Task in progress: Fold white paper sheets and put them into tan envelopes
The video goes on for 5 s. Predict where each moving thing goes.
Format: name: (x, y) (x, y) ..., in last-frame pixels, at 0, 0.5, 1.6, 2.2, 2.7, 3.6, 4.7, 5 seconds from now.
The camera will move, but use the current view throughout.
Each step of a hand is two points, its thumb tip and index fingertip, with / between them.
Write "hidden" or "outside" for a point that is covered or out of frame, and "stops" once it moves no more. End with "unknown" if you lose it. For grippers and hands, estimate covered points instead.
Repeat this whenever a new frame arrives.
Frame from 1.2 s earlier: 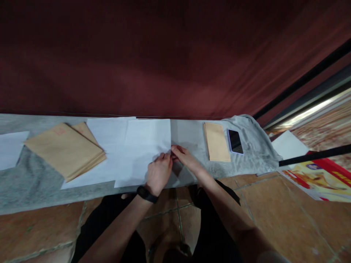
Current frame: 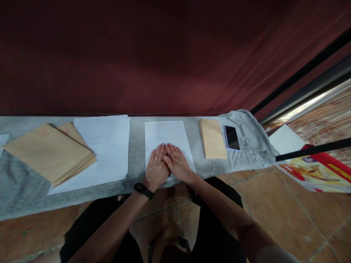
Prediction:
left hand: (167, 163)/(168, 149) (157, 160)/(151, 146) (160, 133)/(156, 125) (167, 148)/(167, 136) (158, 150)/(151, 139) (158, 168)/(153, 153) (163, 147)/(162, 139) (162, 141)/(159, 132)
right hand: (164, 159)/(164, 147) (177, 157)/(182, 144) (174, 132)/(177, 125) (168, 144)/(167, 135) (175, 146)/(180, 136) (178, 160)/(181, 146) (165, 143)/(164, 135) (164, 130)/(164, 123)

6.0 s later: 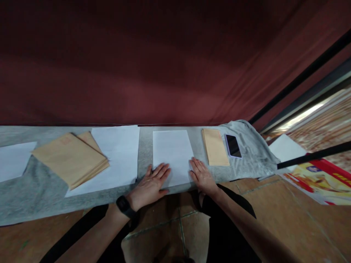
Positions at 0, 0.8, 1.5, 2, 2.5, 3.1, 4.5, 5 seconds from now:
white paper sheet: (173, 156) (172, 154) (170, 144) (171, 149) stops
left hand: (167, 187)/(171, 171) (163, 176)/(166, 176) unknown
right hand: (191, 172)/(190, 161) (194, 183)/(189, 169) (189, 148)/(188, 147) (191, 152)/(190, 146) (191, 152)/(189, 147) (168, 152)/(167, 145) (176, 150)/(175, 142) (175, 146)/(174, 140)

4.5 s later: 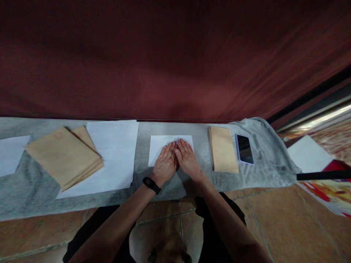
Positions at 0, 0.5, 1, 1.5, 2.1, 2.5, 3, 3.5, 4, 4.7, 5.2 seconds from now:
left hand: (175, 159)/(177, 146) (175, 155)/(178, 144) (169, 148)/(164, 138) (163, 151)/(157, 138) (171, 164)/(170, 151) (169, 164)/(163, 150) (166, 166)/(157, 151) (171, 170)/(169, 154) (173, 174)/(166, 158) (165, 170)/(158, 156) (173, 162)/(173, 149)
right hand: (177, 152)/(177, 142) (176, 147)/(176, 140) (178, 147)/(183, 137) (185, 148)/(191, 139) (175, 162)/(177, 149) (182, 160)/(185, 149) (188, 160)/(191, 148) (178, 166)/(179, 152) (177, 171)/(181, 156) (182, 166)/(191, 153) (173, 158)/(175, 149)

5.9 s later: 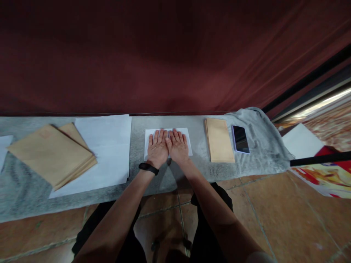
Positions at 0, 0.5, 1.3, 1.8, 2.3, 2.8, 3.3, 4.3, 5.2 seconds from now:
left hand: (166, 142)/(166, 132) (163, 142)/(157, 132) (156, 146)/(147, 135) (157, 147)/(152, 135) (172, 157)/(169, 144) (167, 156)/(163, 143) (166, 156)/(163, 143) (172, 151)/(167, 138) (167, 143)/(161, 132)
right hand: (167, 140)/(170, 132) (171, 139)/(176, 131) (177, 141)/(184, 132) (177, 142)/(184, 132) (177, 141)/(184, 132) (178, 142)/(185, 132) (168, 150)/(170, 139) (178, 148)/(182, 137) (180, 145)/(183, 135)

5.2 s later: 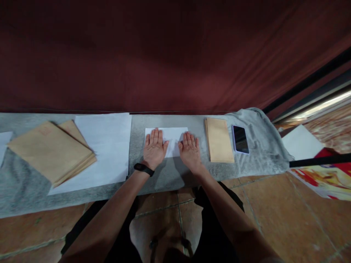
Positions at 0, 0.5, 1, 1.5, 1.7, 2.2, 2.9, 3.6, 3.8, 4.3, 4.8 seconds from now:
white paper sheet: (168, 142) (167, 143) (168, 142) (167, 143) (167, 142) (171, 144) (172, 130) (172, 143) (171, 148) (170, 150) (170, 151)
left hand: (167, 142)/(161, 131) (164, 144)/(163, 133) (165, 144)/(161, 133) (162, 144)/(156, 133) (160, 145)/(153, 133) (152, 145)/(142, 131) (157, 138)/(156, 135) (159, 150)/(157, 139) (155, 154)/(156, 138) (152, 154)/(150, 134) (153, 155)/(152, 139)
right hand: (179, 144)/(183, 134) (166, 141)/(167, 133) (168, 140)/(170, 131) (174, 140)/(176, 131) (175, 140)/(178, 131) (164, 156)/(168, 141) (186, 136)/(178, 134) (192, 143)/(194, 140) (191, 147)/(192, 141) (193, 152)/(190, 142) (193, 152)/(189, 144)

